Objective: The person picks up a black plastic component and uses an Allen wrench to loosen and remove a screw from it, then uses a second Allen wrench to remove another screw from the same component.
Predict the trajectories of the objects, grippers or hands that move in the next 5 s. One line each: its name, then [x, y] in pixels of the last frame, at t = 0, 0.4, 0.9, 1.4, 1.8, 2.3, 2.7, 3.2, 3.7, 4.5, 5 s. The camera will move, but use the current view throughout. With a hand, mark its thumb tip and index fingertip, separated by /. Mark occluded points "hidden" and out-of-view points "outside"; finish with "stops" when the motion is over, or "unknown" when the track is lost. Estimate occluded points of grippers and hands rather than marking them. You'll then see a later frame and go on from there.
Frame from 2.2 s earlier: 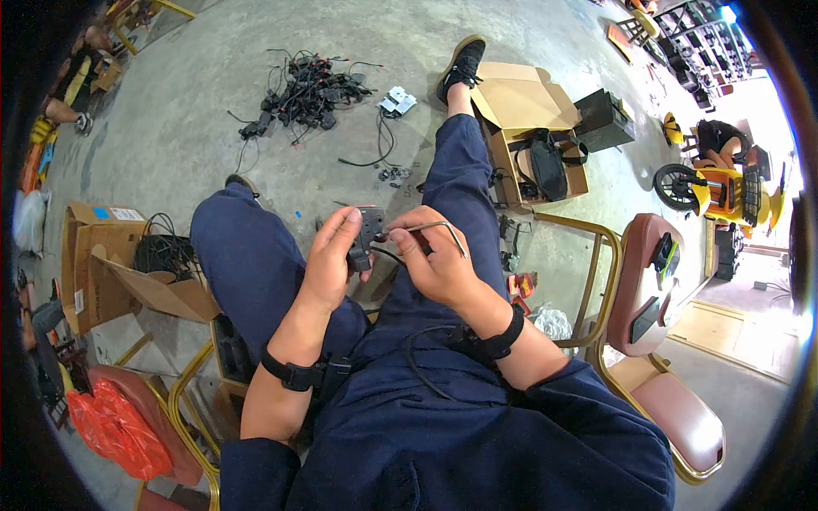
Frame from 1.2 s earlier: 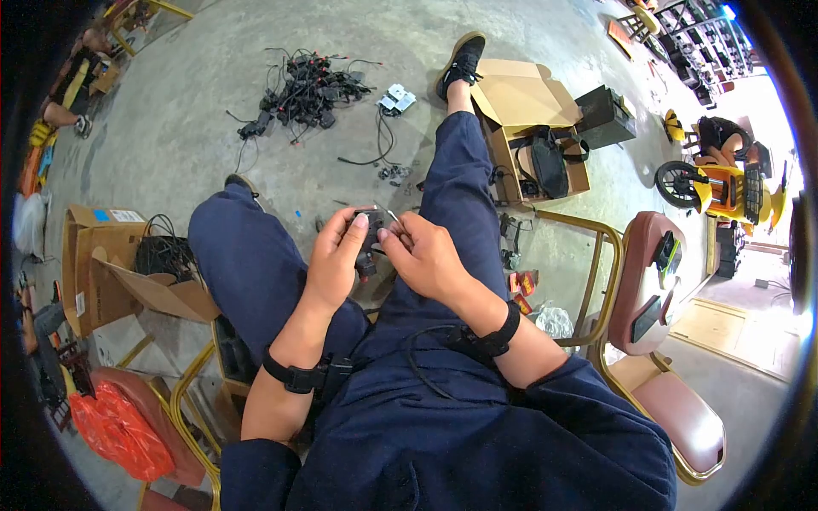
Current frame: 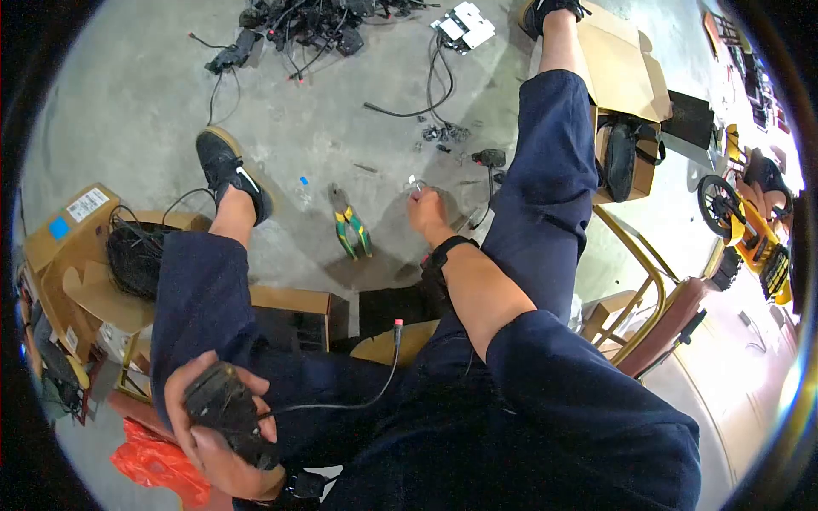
black plastic component with cable: [230, 411] [268, 422] [450, 445] [440, 398] [439, 412] [447, 426] [451, 411] [443, 409] [452, 414] [455, 405] [452, 402]
silver Allen wrench: [418, 187] [447, 138] [588, 448] [624, 473] [526, 458] [533, 447] [528, 442] [518, 431] [528, 425] [518, 436] [525, 461]
left hand: [176, 415]/[200, 349] [215, 429]/[237, 360] [440, 462]/[470, 416] [430, 407]/[462, 360] [416, 420]/[459, 374] [432, 439]/[472, 385] [435, 423]/[468, 365] [427, 421]/[455, 363] [440, 420]/[470, 367] [441, 409]/[477, 363] [445, 405]/[473, 358]
right hand: [411, 197]/[418, 198] [448, 142]/[428, 162] [569, 464]/[558, 446] [622, 490]/[596, 470] [491, 472]/[486, 462] [492, 456]/[496, 453] [487, 447]/[501, 447] [481, 433]/[490, 437] [476, 431]/[494, 437] [480, 439]/[486, 443] [519, 466]/[534, 448]

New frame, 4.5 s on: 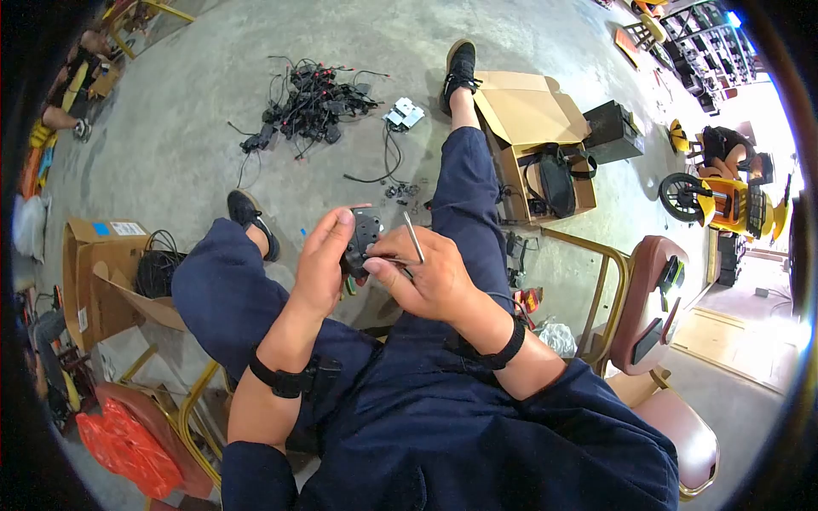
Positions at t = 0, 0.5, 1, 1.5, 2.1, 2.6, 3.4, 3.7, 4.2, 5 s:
silver Allen wrench: [412, 262] [406, 252] [403, 252] [395, 245] [394, 249] [402, 244] [414, 245] [416, 244] [412, 250] [412, 250]
right hand: [379, 260]/[379, 252] [396, 244]/[403, 229] [421, 264]/[382, 240] [415, 277]/[386, 222] [429, 254]/[418, 240] [409, 243]/[414, 232] [394, 255]/[394, 237] [382, 259]/[384, 246] [379, 258]/[385, 243] [372, 256]/[389, 251]

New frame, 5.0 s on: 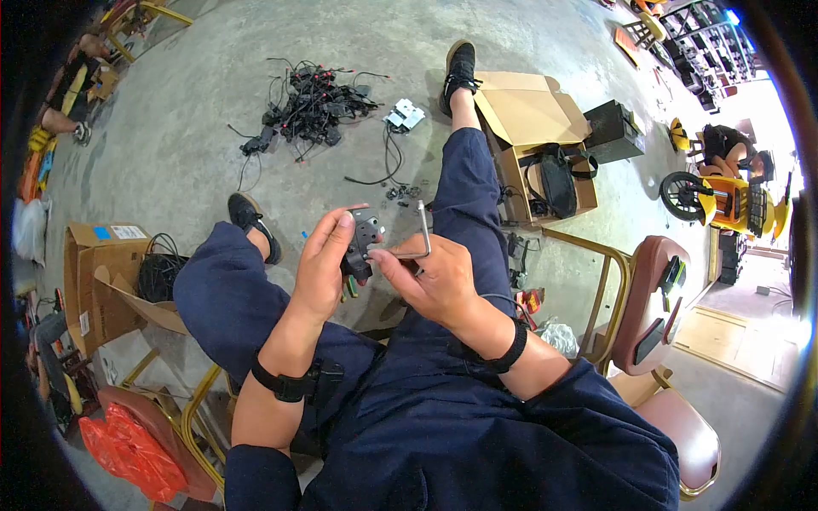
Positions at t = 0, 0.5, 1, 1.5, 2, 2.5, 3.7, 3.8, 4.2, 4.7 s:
right hand: [375, 262]/[391, 256] [379, 249]/[399, 259] [382, 246]/[399, 256] [379, 260]/[382, 250] [374, 260]/[377, 249] [374, 254]/[381, 247] [379, 250]/[378, 246] [378, 251]/[377, 247] [377, 247]/[388, 249] [377, 257]/[384, 245]

